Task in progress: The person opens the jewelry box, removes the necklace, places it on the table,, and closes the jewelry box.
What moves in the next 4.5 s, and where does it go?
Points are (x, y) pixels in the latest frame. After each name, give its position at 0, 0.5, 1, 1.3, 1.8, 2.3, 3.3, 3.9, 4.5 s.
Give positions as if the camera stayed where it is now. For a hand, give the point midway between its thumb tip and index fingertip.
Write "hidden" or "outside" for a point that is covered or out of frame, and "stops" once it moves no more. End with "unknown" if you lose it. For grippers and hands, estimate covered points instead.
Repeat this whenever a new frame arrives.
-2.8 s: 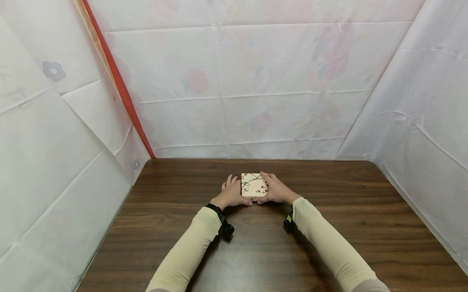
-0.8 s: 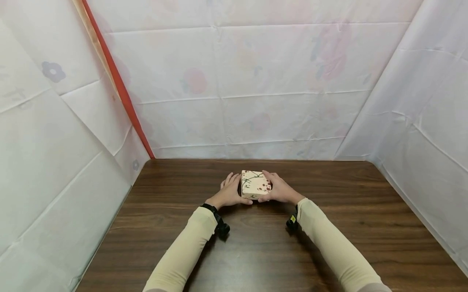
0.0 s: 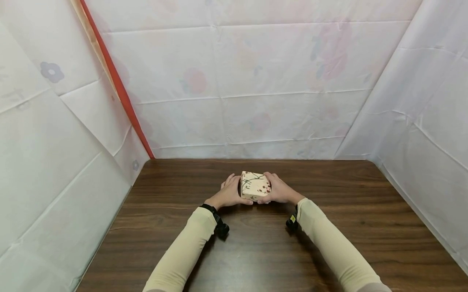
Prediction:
cream floral box lid: (255, 184) (256, 183) (256, 181) (255, 181) (256, 180) (258, 178) (269, 173) (279, 170) (292, 177)
right hand: (252, 188) (253, 186) (253, 184) (253, 183) (255, 181) (256, 179) (267, 174) (279, 172) (291, 180)

